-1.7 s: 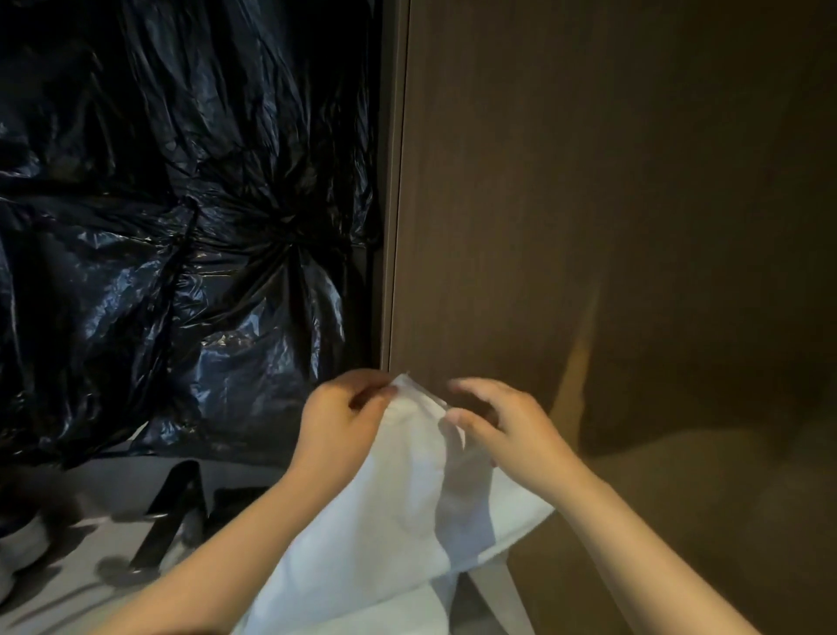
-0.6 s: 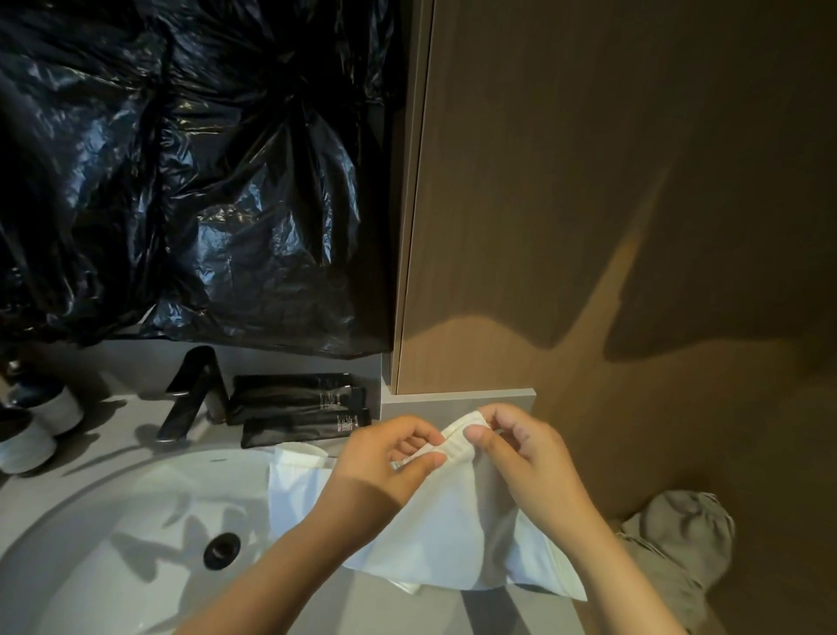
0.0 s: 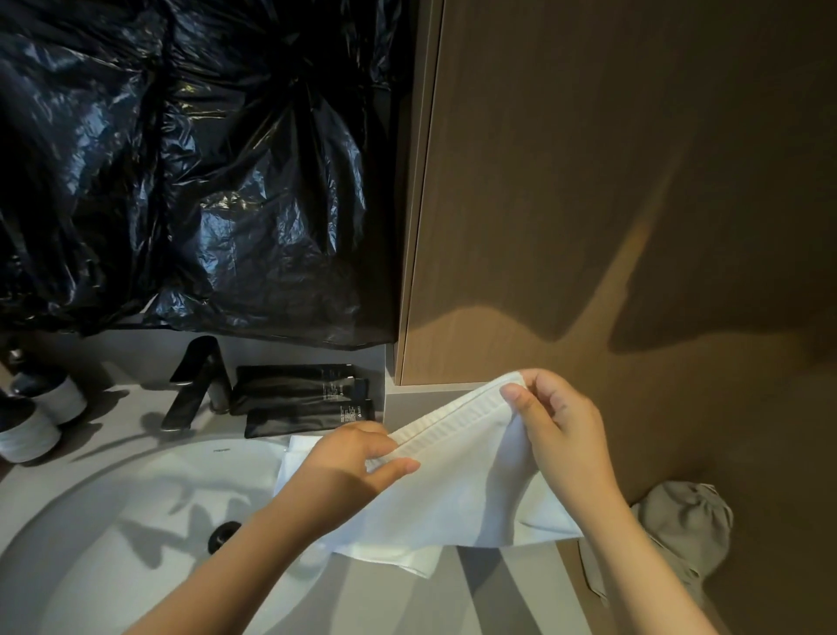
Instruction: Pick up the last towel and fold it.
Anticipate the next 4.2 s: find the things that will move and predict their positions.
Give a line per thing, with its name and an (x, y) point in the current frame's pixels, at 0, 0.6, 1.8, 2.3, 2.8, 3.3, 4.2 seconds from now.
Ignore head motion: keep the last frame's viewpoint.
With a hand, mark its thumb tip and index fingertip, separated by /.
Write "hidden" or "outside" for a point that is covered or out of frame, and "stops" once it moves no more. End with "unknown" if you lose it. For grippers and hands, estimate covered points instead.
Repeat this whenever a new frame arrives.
white hand towel: (451, 487) (486, 426) (472, 501) (468, 538) (454, 535) (454, 474) (457, 418)
left hand: (418, 458)/(413, 462) (416, 372)/(405, 407) (428, 460)/(430, 470) (457, 459)/(458, 466) (439, 492)/(424, 472) (380, 458)/(337, 474) (398, 284)/(385, 278)
right hand: (510, 385)/(501, 392) (601, 292)/(583, 298) (627, 360)/(612, 361) (477, 444)/(462, 455) (487, 433)/(483, 449) (548, 374)/(537, 383) (604, 296)/(609, 310)

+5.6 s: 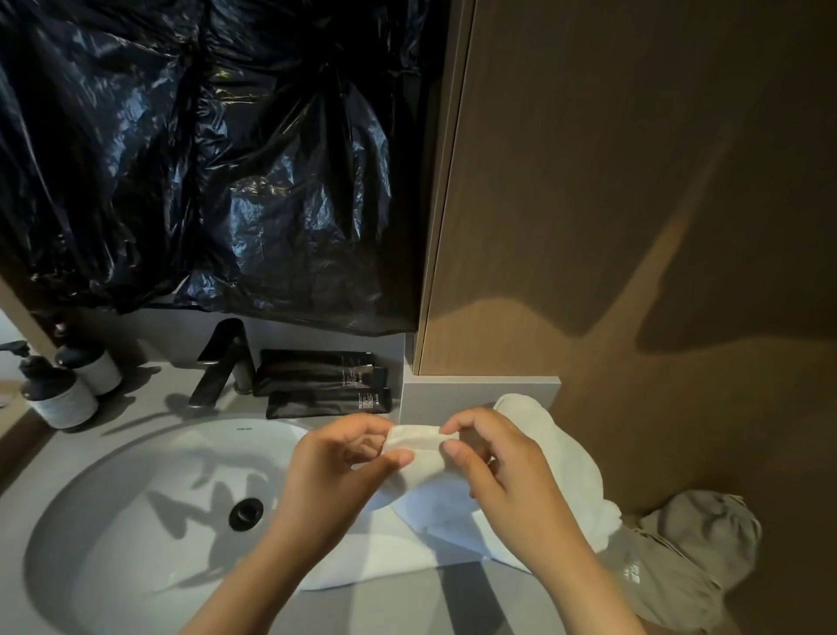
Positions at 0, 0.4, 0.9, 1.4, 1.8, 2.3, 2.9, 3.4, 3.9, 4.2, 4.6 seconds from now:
white hand towel: (445, 511) (447, 516) (446, 518) (449, 522) (452, 522) (475, 518) (510, 433) (556, 342) (528, 303) (522, 310) (491, 342)
left hand: (406, 458)/(405, 444) (420, 463)/(417, 455) (409, 466)/(421, 465) (418, 471)/(430, 468) (428, 472)/(425, 457) (431, 487)/(430, 495) (393, 418)/(397, 430) (386, 299)/(398, 299) (366, 121)/(363, 121) (359, 118)/(357, 132) (369, 153)/(364, 166)
right hand: (449, 439)/(442, 435) (444, 441)/(450, 453) (449, 434)/(450, 425) (429, 443)/(424, 447) (443, 433)/(438, 439) (485, 394)/(476, 398) (605, 235)/(587, 247) (755, 93)/(734, 110) outside/(808, 92) outside/(809, 100) (767, 151)/(749, 176)

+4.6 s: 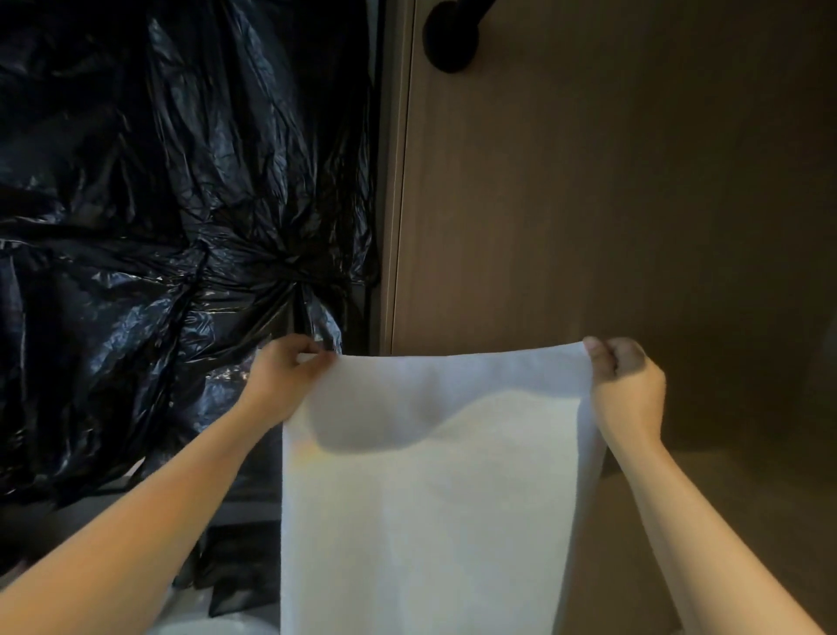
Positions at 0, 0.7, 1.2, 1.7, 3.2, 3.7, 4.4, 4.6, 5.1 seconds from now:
white hand towel: (438, 498) (443, 521) (456, 553) (446, 629) outside outside outside outside outside
left hand: (329, 349)/(325, 359) (332, 373)/(334, 387) (362, 472)/(365, 475) (385, 553)/(388, 545) (379, 610)/(396, 597) (382, 610)/(402, 597) (400, 630)/(401, 597) (400, 626)/(399, 600) (369, 577)/(373, 545)
right hand: (593, 339)/(590, 353) (575, 384)/(576, 388) (556, 442)/(550, 459) (481, 534)/(483, 551) (425, 607)/(409, 594) (410, 604)/(415, 610) (407, 602)/(410, 601) (406, 600)/(410, 602) (452, 578)/(465, 561)

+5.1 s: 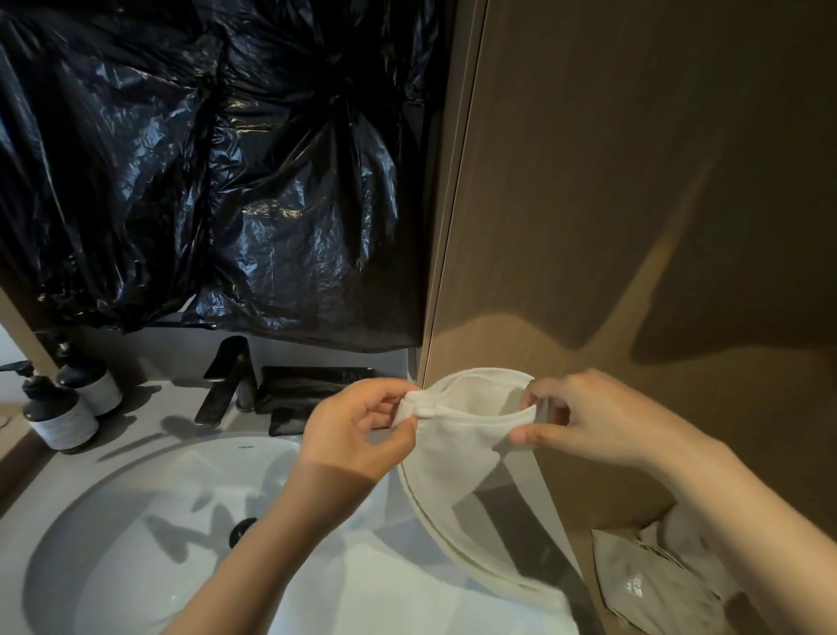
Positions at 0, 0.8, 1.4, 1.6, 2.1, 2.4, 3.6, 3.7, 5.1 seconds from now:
white hand towel: (458, 517) (455, 573) (466, 553) (465, 542) (474, 527) (472, 483) (465, 367) (461, 371) (485, 554)
left hand: (423, 420)/(428, 392) (426, 484)/(439, 459) (422, 471)/(434, 446) (419, 453)/(435, 427) (436, 443)/(450, 418) (423, 367)/(436, 339) (481, 192)/(491, 148) (483, 198)/(491, 155) (506, 448)/(477, 457)
right hand: (507, 433)/(520, 419) (530, 487)/(528, 470) (563, 415)/(571, 423) (561, 418)/(568, 426) (557, 462)/(541, 436) (564, 394)/(568, 392) (570, 245)/(556, 205) (543, 241)/(526, 221) (645, 438)/(629, 472)

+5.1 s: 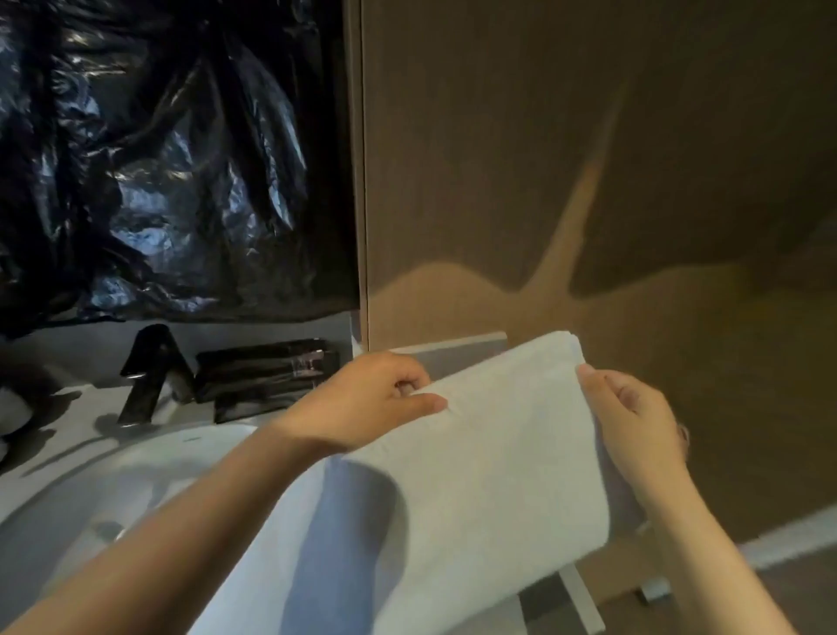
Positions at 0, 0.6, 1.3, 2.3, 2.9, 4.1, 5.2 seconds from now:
white hand towel: (438, 504) (474, 566) (449, 569) (416, 564) (423, 564) (423, 557) (449, 544)
left hand: (448, 399)/(420, 413) (451, 525)/(446, 496) (361, 538)/(369, 517) (293, 569)/(287, 556) (286, 599)/(266, 604) (280, 588)/(264, 633) (293, 541)/(290, 574)
right hand: (581, 367)/(569, 401) (637, 479)/(631, 516) (469, 498)/(462, 486) (365, 499)/(372, 502) (364, 499)/(372, 498) (407, 482)/(410, 471) (381, 559)/(381, 530)

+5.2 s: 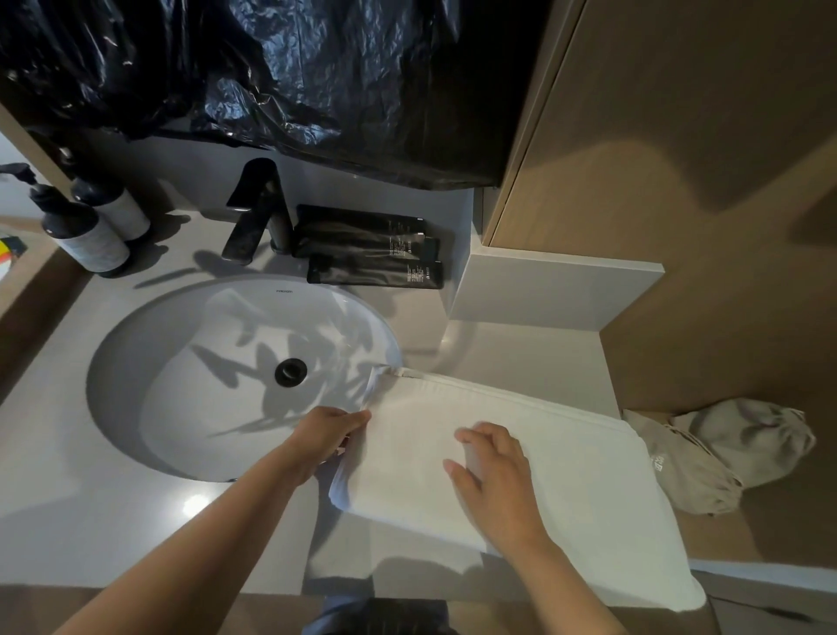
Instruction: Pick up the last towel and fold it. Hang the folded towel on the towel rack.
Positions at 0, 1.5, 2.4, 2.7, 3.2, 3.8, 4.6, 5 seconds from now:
white hand towel: (523, 471) (715, 309) (834, 394) outside outside outside hidden hidden
left hand: (367, 415)/(360, 442) (726, 162)/(724, 182) (801, 285)/outside (827, 257)/(764, 237) outside unknown
right hand: (449, 460)/(453, 434) (758, 283)/(823, 226) outside outside unknown

